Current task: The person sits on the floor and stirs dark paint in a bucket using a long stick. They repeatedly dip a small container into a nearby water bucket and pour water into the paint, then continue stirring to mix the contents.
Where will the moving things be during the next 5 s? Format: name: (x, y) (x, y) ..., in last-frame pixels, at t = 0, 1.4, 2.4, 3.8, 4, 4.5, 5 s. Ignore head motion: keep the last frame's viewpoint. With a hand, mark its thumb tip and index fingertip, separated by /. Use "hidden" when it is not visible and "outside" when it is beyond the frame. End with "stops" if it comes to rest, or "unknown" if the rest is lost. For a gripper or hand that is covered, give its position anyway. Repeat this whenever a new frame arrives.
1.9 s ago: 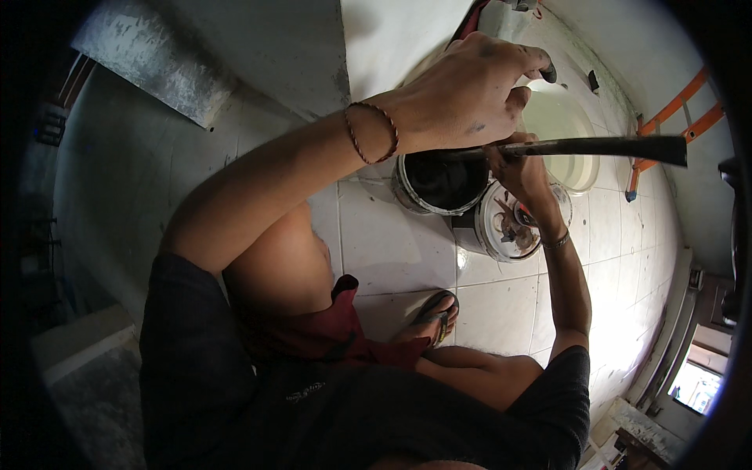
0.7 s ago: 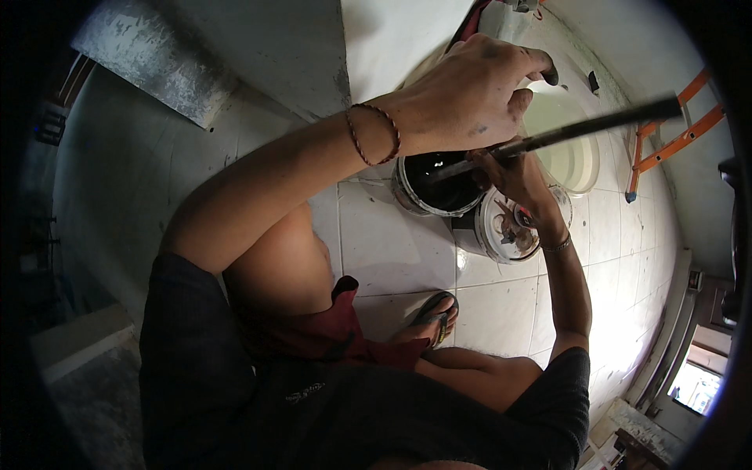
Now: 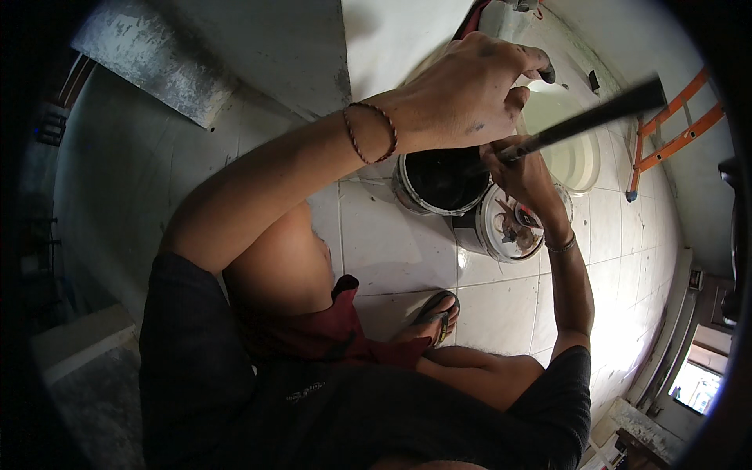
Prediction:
long dark stirring stick: (529, 145) (533, 145) (543, 146) (545, 154) (542, 148) (543, 144) (541, 153)
right hand: (482, 144)/(492, 155) (485, 147)/(492, 161) (489, 158)/(496, 163) (495, 146)/(498, 160) (491, 155)/(495, 169) (490, 146)/(495, 161) (490, 142)/(492, 156)

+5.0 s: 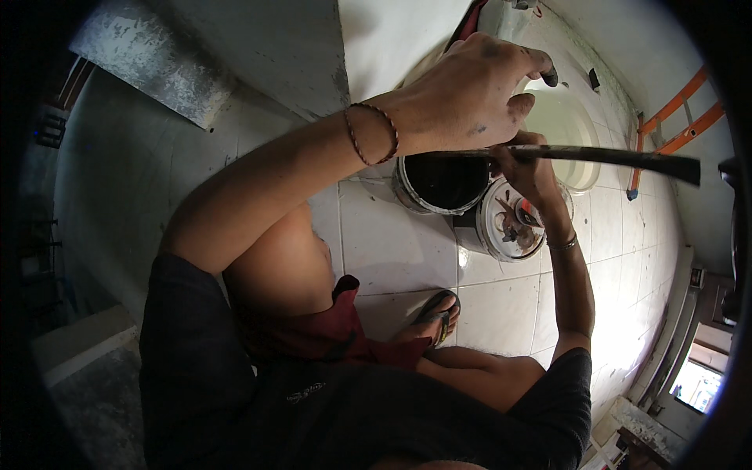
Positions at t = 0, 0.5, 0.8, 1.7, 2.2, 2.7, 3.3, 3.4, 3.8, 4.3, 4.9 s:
right hand: (490, 141)/(492, 154) (487, 152)/(498, 165) (487, 149)/(495, 162) (492, 143)/(498, 161) stops

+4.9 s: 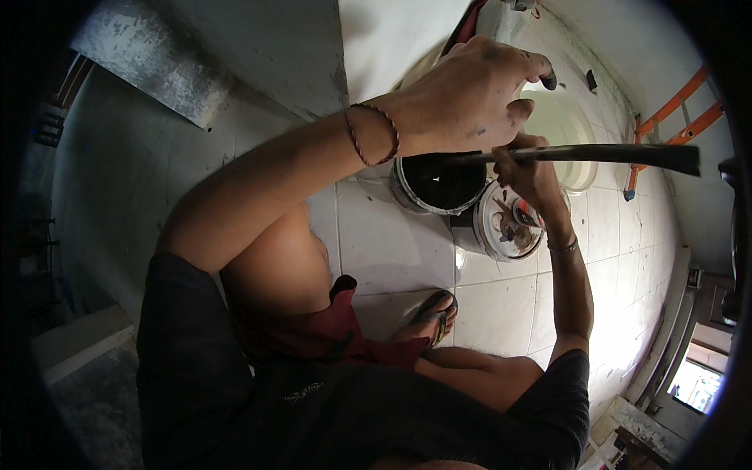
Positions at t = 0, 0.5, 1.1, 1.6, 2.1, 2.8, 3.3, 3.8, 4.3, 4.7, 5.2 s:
long dark stirring stick: (543, 153) (537, 147) (543, 151) (527, 141) (534, 140) (530, 139) (531, 141) (536, 144) (530, 148) (532, 149) (575, 166)
right hand: (493, 150)/(500, 165) (486, 152)/(496, 168) (490, 142)/(497, 159) (479, 148)/(492, 161) (484, 145)/(494, 162) (479, 146)/(485, 159) (481, 138)/(485, 153) (484, 139)/(491, 155) (481, 141)/(489, 150) (485, 140)/(494, 155) (557, 138)/(555, 158)

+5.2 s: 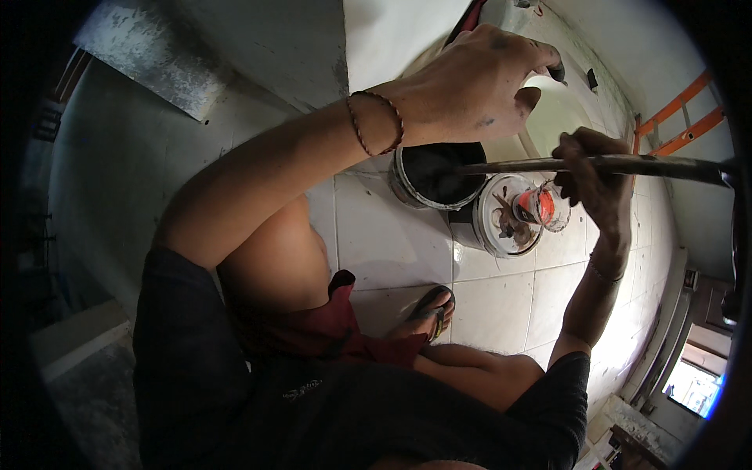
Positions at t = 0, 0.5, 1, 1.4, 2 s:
long dark stirring stick: (578, 164) (595, 157) (599, 162) (601, 182) (604, 164)
left hand: (528, 95)/(545, 68) (531, 97)/(545, 67) (533, 96)/(547, 67) (538, 103)/(544, 63) (536, 110)/(544, 68)
right hand: (560, 135)/(558, 156) (625, 129)/(620, 154) (666, 137)/(662, 141) (662, 152)/(686, 122) (665, 139)/(670, 123)

